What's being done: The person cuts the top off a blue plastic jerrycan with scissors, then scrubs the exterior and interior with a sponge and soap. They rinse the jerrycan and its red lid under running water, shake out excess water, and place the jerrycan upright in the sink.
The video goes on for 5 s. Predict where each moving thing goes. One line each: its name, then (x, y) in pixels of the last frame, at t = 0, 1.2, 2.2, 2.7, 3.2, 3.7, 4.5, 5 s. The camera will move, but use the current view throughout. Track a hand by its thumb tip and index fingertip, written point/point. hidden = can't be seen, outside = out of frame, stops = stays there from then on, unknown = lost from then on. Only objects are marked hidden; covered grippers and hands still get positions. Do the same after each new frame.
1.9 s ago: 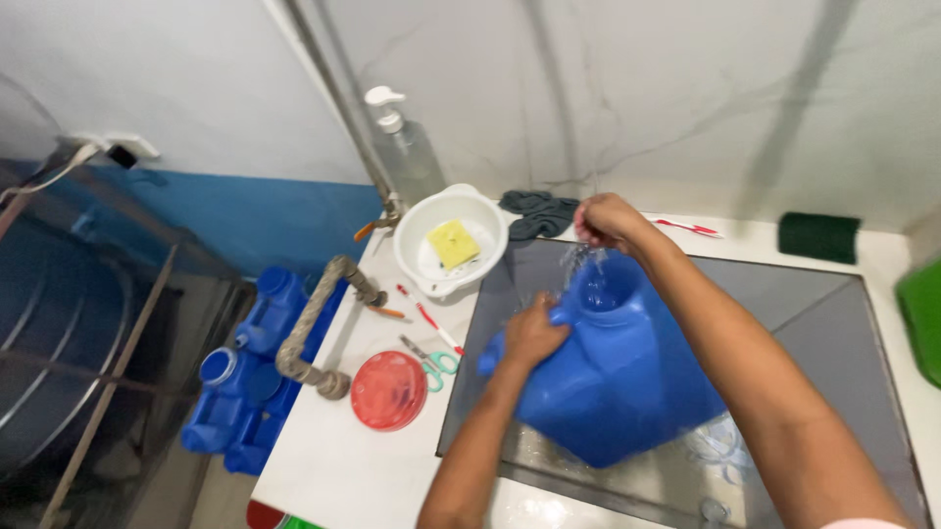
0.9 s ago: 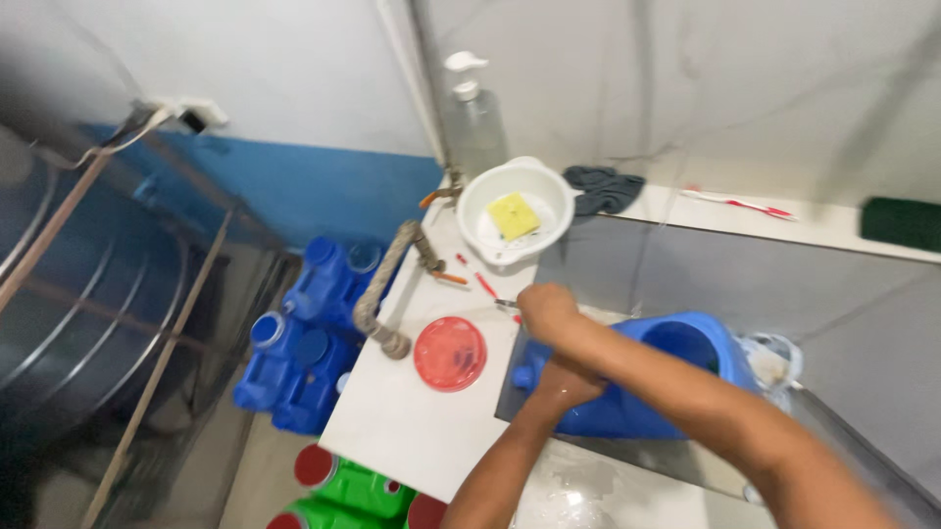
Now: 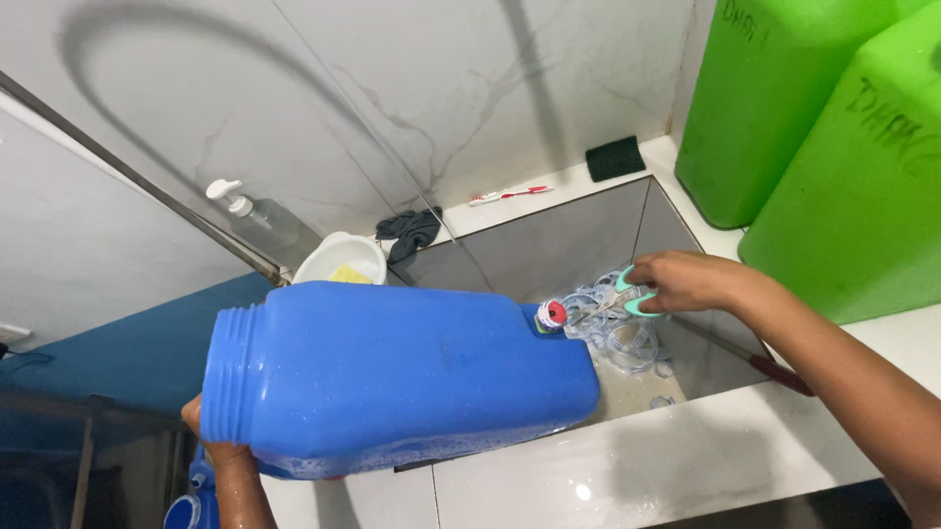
blue plastic jerrycan: (404, 379) (412, 381) (414, 376) (425, 379) (403, 390) (405, 388) (403, 399) (420, 389)
scissors with mint-green handles: (623, 295) (597, 307) (556, 288) (551, 289) (601, 298) (581, 302) (585, 305) (576, 284)
white plastic seal wrap: (547, 319) (549, 318) (533, 294) (544, 303) (540, 300) (539, 297) (546, 310) (540, 298)
left hand: (237, 373)/(240, 395) (245, 375)/(247, 379) (243, 394)/(231, 378) (258, 393)/(256, 402) (253, 415)/(251, 425) (254, 420)/(248, 439) (255, 426)/(251, 429) (256, 416)/(248, 410)
right hand: (638, 310)/(630, 286) (626, 314)/(615, 292) (558, 306)/(556, 292) (561, 308)/(561, 304) (627, 316)/(621, 287) (606, 311)/(619, 301) (612, 318)/(606, 292) (584, 312)/(577, 287)

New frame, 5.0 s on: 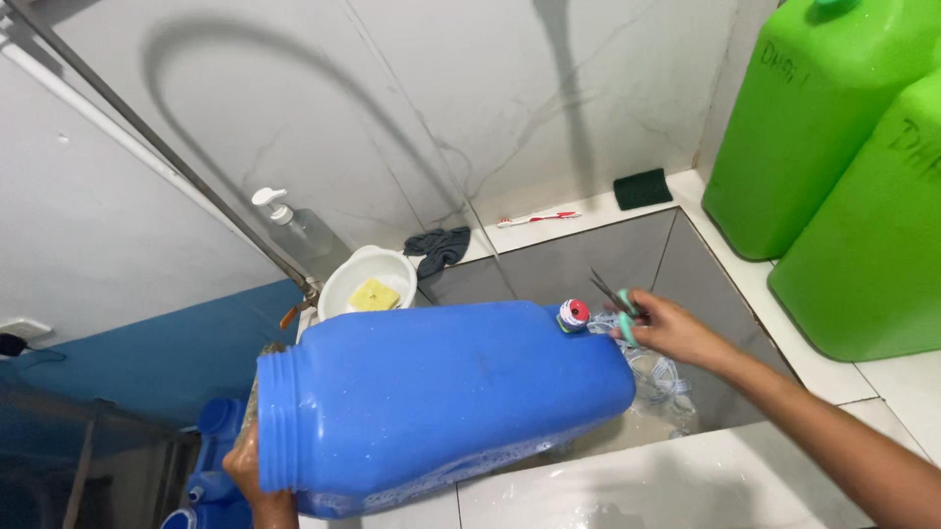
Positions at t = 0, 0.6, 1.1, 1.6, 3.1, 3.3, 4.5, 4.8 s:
blue plastic jerrycan: (445, 401) (458, 403) (448, 368) (541, 345) (505, 325) (454, 257) (389, 325) (443, 327)
scissors with mint-green handles: (619, 306) (574, 264) (596, 229) (573, 210) stops
left hand: (282, 418)/(274, 412) (309, 438)/(298, 440) (353, 429)/(335, 431) (495, 350)/(480, 350) (456, 367)/(477, 370) (430, 379)/(458, 368) (289, 475)/(317, 447) (322, 454)/(350, 429)
right hand: (618, 335)/(610, 309) (582, 280)/(587, 282) (603, 239)/(617, 226) (499, 241)/(494, 242) (470, 279)/(449, 247) (392, 164)/(380, 127) (396, 158)/(415, 147) (413, 189)/(441, 173)

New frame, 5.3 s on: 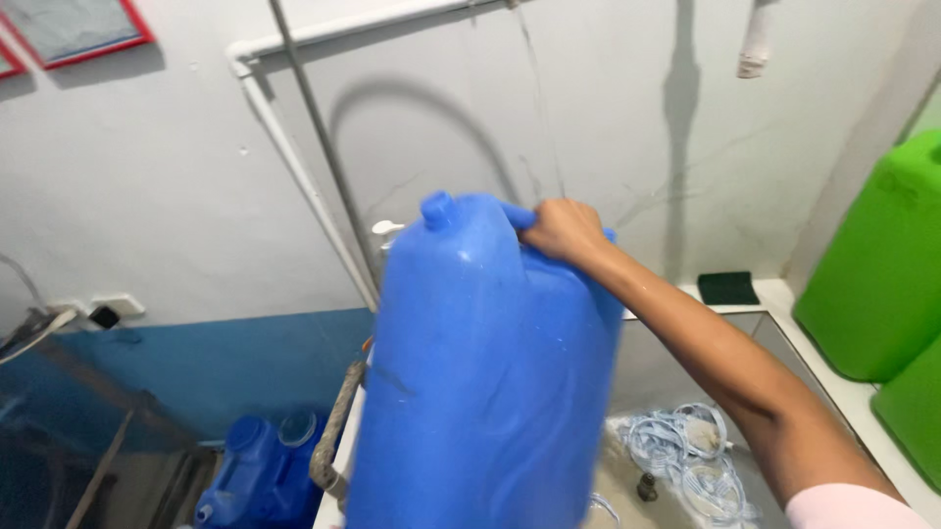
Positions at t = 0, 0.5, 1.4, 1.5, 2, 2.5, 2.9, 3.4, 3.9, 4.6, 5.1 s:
blue plastic jerrycan: (482, 375) (543, 362) (708, 358) (656, 380) (595, 416) (592, 401) (611, 388) (584, 419) (562, 348) (536, 362) (522, 357)
left hand: (404, 458)/(430, 442) (355, 415)/(372, 400) (539, 284)/(522, 266) (539, 300)/(519, 286) (574, 393)/(557, 385) (555, 371)/(540, 358) (600, 353)/(591, 334) (565, 368)/(555, 368) (491, 430)/(511, 435) (428, 493)/(452, 473) (372, 471)/(400, 448)
right hand: (525, 235)/(542, 231) (652, 290)/(653, 272) (784, 364)/(783, 330) (745, 340)/(754, 311) (573, 364)/(558, 352) (564, 295)/(558, 306) (567, 289)/(561, 297) (581, 384)/(549, 346) (534, 266)/(530, 227) (528, 214)/(547, 203) (578, 228)/(585, 225)

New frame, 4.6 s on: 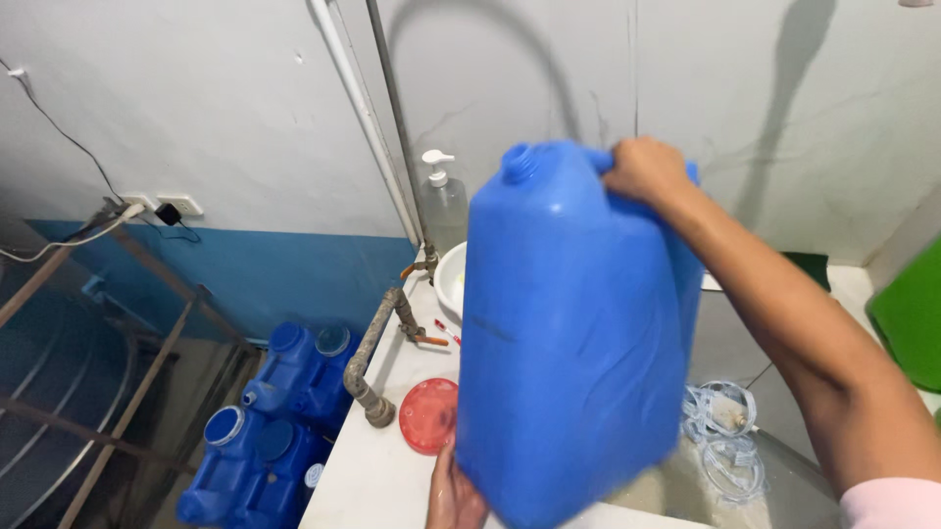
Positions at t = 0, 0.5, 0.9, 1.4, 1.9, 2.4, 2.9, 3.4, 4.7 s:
blue plastic jerrycan: (576, 331) (564, 323) (706, 319) (805, 340) (808, 323) (807, 312) (802, 308) (726, 382) (740, 461)
large round red lid: (429, 414) (429, 414) (429, 414) (429, 414) (429, 414) (429, 414) (429, 414) (429, 414) (600, 309)
orange valve lever: (434, 341) (434, 341) (434, 341) (425, 329) (390, 311) (411, 335) (426, 342) stops
left hand: (449, 439)/(474, 425) (403, 411)/(430, 393) (526, 257)/(527, 240) (417, 309)/(420, 314) (401, 309)/(390, 303) (446, 351)/(428, 333) (496, 319)/(513, 298) (482, 385)/(463, 351) (575, 295)/(590, 302)
right hand: (594, 173)/(615, 164) (643, 196)/(651, 194) (693, 336)/(682, 334) (705, 370)/(694, 364) (702, 362)/(694, 356) (704, 357)/(701, 348) (717, 359)/(715, 349) (818, 386)/(824, 376) (614, 259)/(603, 267)

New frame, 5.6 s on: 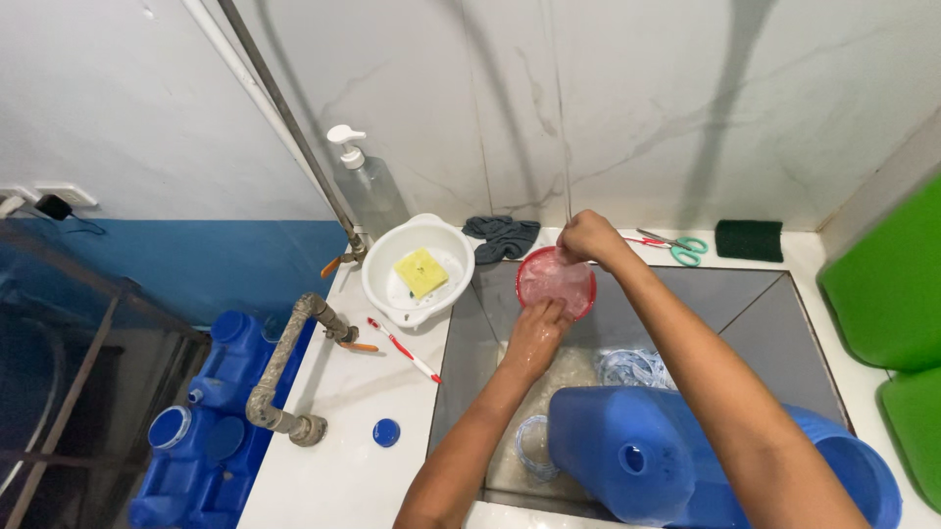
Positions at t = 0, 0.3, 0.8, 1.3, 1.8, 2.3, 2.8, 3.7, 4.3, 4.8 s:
large round red lid: (556, 285) (539, 284) (564, 268) (565, 272) (572, 269) (578, 286) (693, 304) (689, 318) (578, 276) (583, 278)
small blue screw cap: (385, 432) (385, 432) (385, 432) (385, 432) (459, 367) (520, 313) (573, 266) (580, 261) (596, 436) (632, 473)
left hand: (563, 330)/(571, 318) (558, 311)/(552, 298) (570, 284)/(565, 275) (534, 330)/(530, 298) (407, 428)/(401, 408) (554, 266)/(562, 279) (574, 261)/(579, 260) (577, 259)/(583, 254) (610, 454)/(599, 425) (645, 485)/(612, 455)
right hand: (567, 239)/(562, 248) (568, 236)/(559, 247) (566, 235)/(555, 243) (580, 306)/(572, 300) (579, 312)/(557, 300) (597, 325)/(577, 314) (748, 295)/(723, 288) (680, 386)/(666, 360) (569, 317)/(558, 310) (587, 320)/(565, 304)

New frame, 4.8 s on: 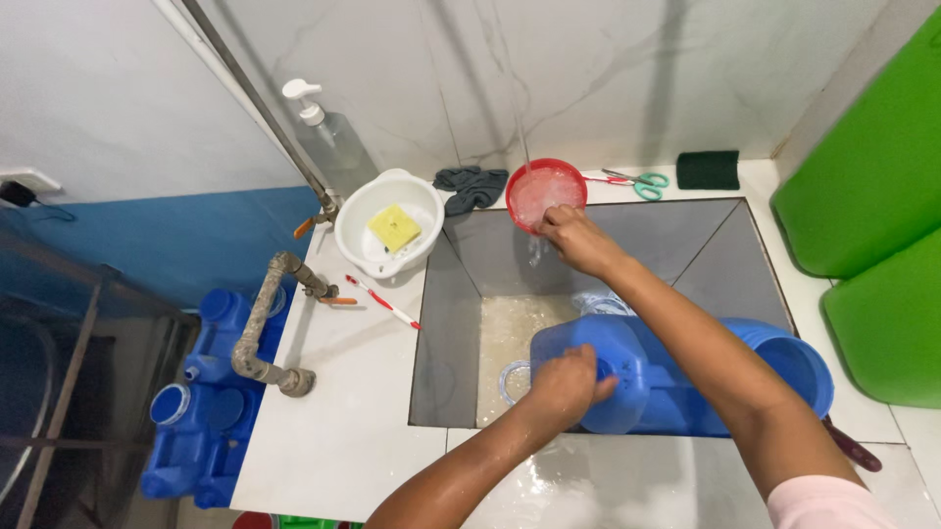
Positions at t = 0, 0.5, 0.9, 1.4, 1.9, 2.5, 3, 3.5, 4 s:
blue plastic jerrycan: (676, 378) (676, 378) (676, 378) (676, 378) (676, 378) (676, 378) (648, 376) (598, 346) (545, 330)
large round red lid: (545, 195) (542, 203) (552, 191) (540, 196) (525, 236) (711, 264) (746, 374) (653, 283) (490, 250)
small blue screw cap: (604, 373) (614, 373) (607, 370) (600, 368) (600, 368) (600, 368) (556, 376) (513, 385) (477, 393)
left hand: (615, 380)/(587, 361) (600, 410)/(615, 376) (627, 402)/(614, 350) (585, 326)/(573, 293) (518, 217)/(529, 209) (675, 247)/(684, 258) (656, 388)/(655, 372) (594, 335)/(581, 318) (494, 308)/(484, 308)
right hand: (557, 243)/(535, 230) (561, 247)/(539, 234) (563, 244)/(538, 231) (560, 246)/(538, 235) (524, 186)/(521, 192) (691, 284)/(696, 218) (705, 401)/(717, 331) (684, 269)/(702, 247) (531, 191)/(533, 197)

